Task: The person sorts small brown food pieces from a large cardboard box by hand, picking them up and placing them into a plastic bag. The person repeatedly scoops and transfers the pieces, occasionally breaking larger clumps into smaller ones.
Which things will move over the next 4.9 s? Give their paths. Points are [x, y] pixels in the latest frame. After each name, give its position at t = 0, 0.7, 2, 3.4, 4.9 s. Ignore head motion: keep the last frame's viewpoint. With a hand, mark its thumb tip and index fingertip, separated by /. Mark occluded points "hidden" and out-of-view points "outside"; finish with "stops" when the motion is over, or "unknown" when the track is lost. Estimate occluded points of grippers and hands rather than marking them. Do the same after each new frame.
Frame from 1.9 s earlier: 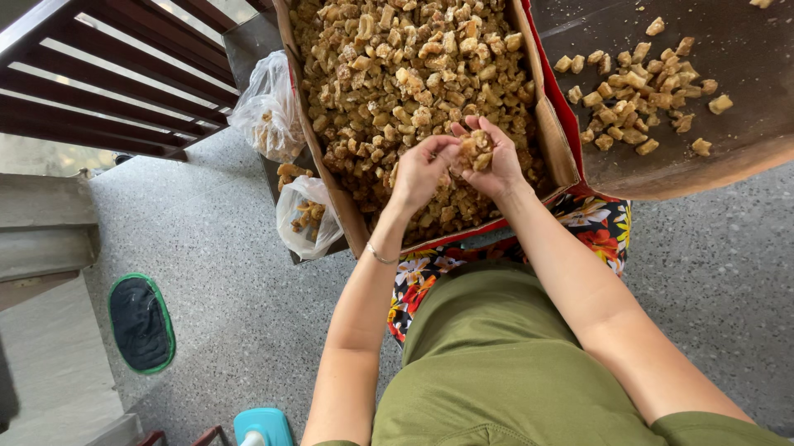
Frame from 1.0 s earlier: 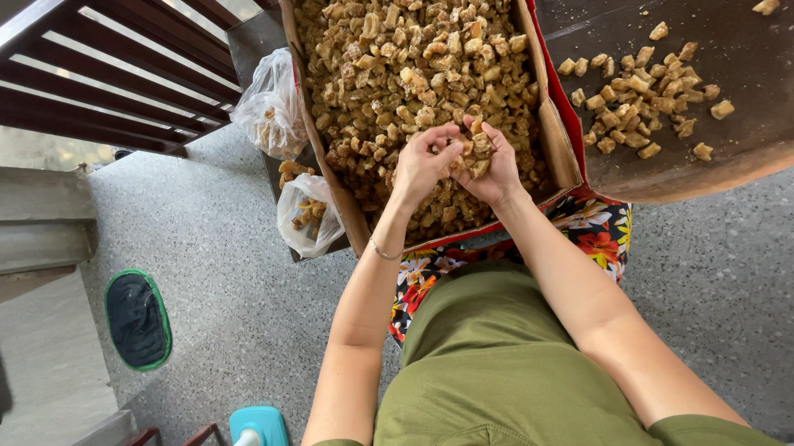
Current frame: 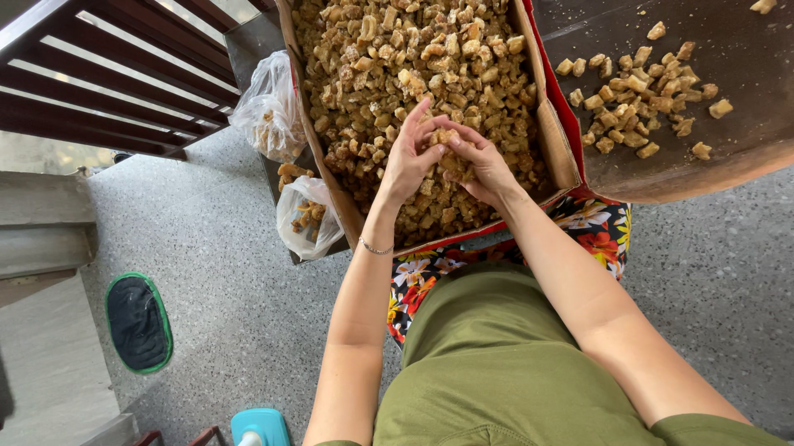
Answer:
handful of brown food pieces: [454, 161] [460, 154] [472, 152] hidden hidden
handful of brown food pieces: hidden hidden hidden [404, 90] [446, 137]
left hand: [441, 146]/[427, 100] [429, 137]/[431, 120] [456, 151]/[458, 130] [415, 99]/[390, 79] [443, 138]/[443, 127]
right hand: [456, 137]/[447, 126] [472, 128]/[459, 126] [474, 124]/[462, 120] [687, 39]/[708, 42] [470, 123]/[470, 116]

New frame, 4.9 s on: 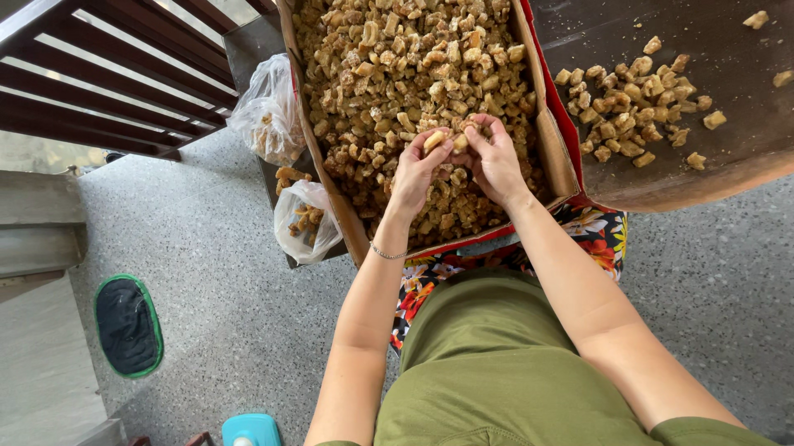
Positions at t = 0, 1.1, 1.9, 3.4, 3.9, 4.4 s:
handful of brown food pieces: [449, 141] [467, 154] [462, 162] [448, 149] [460, 153] [465, 163]
left hand: [446, 142]/[447, 131] [430, 142]/[437, 131] [431, 138]/[438, 126] [413, 133]/[432, 140] [453, 149]/[449, 138] [441, 143]/[438, 119]
right hand: [474, 128]/[473, 121] [494, 119]/[459, 132] [469, 131]/[454, 144] [455, 141]/[446, 134] [474, 123]/[458, 142] [474, 129]/[454, 139]

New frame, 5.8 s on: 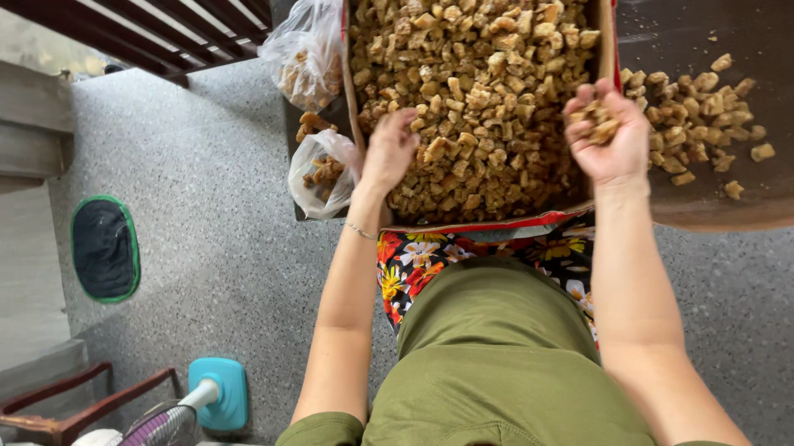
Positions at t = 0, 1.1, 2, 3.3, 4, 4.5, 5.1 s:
handful of brown food pieces: hidden [503, 119] [500, 131] [490, 137] [521, 144] [544, 142] [501, 144]
left hand: [415, 140]/[413, 114] [505, 140]/[507, 98] [491, 119]/[485, 108] [481, 128]/[487, 127] [521, 132]/[535, 103] [459, 148]/[471, 130] [490, 133]/[493, 115]
right hand: [611, 92]/[605, 83] [539, 92]/[509, 97] [517, 114]/[514, 110] [501, 131]/[489, 129] [551, 105]/[517, 111] [582, 111]/[552, 107] [509, 114]/[489, 106]

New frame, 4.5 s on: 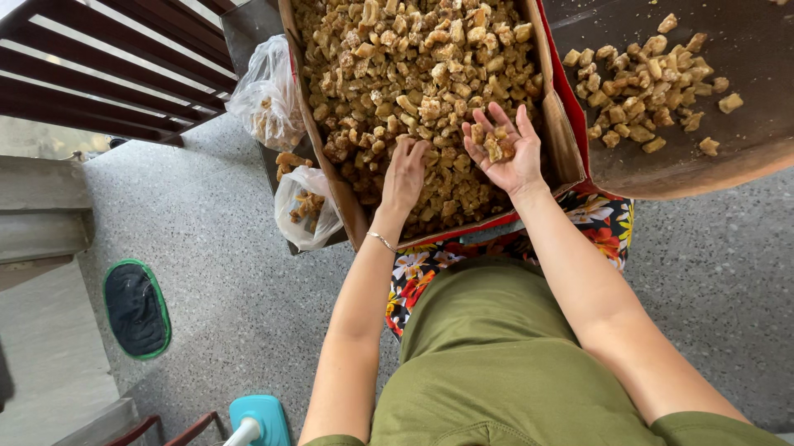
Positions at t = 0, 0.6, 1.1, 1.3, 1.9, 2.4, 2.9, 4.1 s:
handful of brown food pieces: [496, 144] [453, 155] [469, 148] [514, 129] [504, 136] [477, 144] [463, 144] [479, 147]
left hand: [420, 163]/[426, 145] [440, 146]/[437, 130] [416, 125]/[414, 98] [409, 125]/[405, 93] [415, 118]/[407, 111] [437, 105]/[435, 118] [449, 116]/[455, 122] [486, 119]/[482, 106]
right hand: [524, 107]/[495, 109] [455, 124]/[436, 121] [480, 116]/[458, 119] [525, 101]/[511, 100] [519, 109]/[507, 107] [512, 103]/[470, 105] [471, 118]/[458, 118] [496, 107]/[464, 116]

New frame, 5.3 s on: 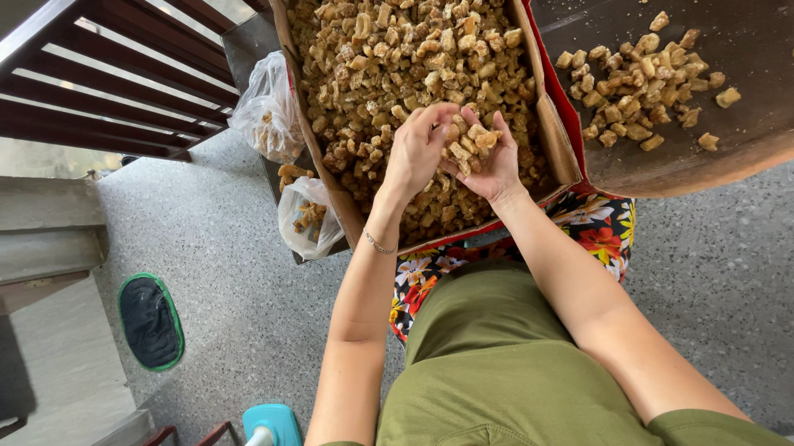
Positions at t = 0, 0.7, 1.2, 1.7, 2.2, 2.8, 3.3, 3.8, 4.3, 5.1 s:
handful of brown food pieces: [471, 145] [617, 69] hidden hidden hidden hidden hidden hidden hidden hidden
handful of brown food pieces: hidden hidden hidden hidden [450, 142] [457, 143] [482, 152] [474, 148] [477, 145] [481, 151]
left hand: [445, 122]/[456, 108] [408, 142]/[406, 119] [503, 157]/[498, 94] [430, 148]/[436, 123] [445, 110]/[448, 106] [419, 108]/[435, 100] [449, 187]/[439, 150] [424, 135]/[420, 122] [439, 120]/[441, 111] [462, 114]/[476, 109]
right hand: [499, 113]/[467, 110] [672, 37]/[629, 36] [634, 20]/[633, 23] [491, 123]/[486, 122] [476, 100]/[433, 108] [478, 112]/[446, 115] [494, 124]/[480, 117] [508, 117]/[470, 115] [510, 114]/[472, 110] [509, 113]/[465, 120]

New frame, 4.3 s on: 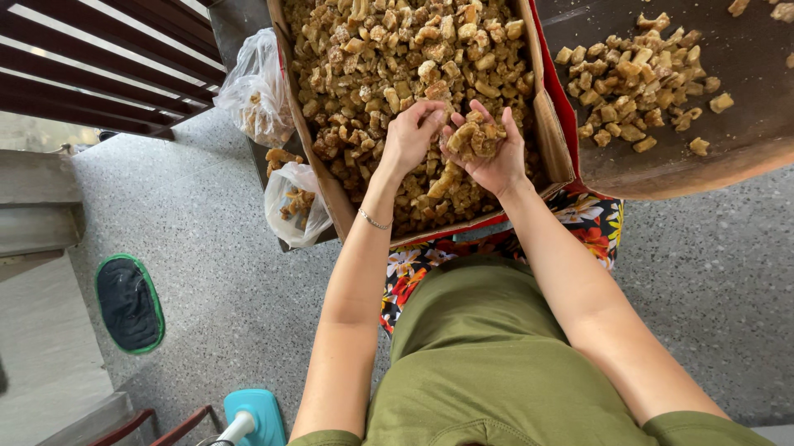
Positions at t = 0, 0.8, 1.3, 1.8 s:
left hand: [440, 110]/[441, 102] [464, 105]/[477, 101] [467, 124]/[461, 112] [451, 131]/[448, 114]

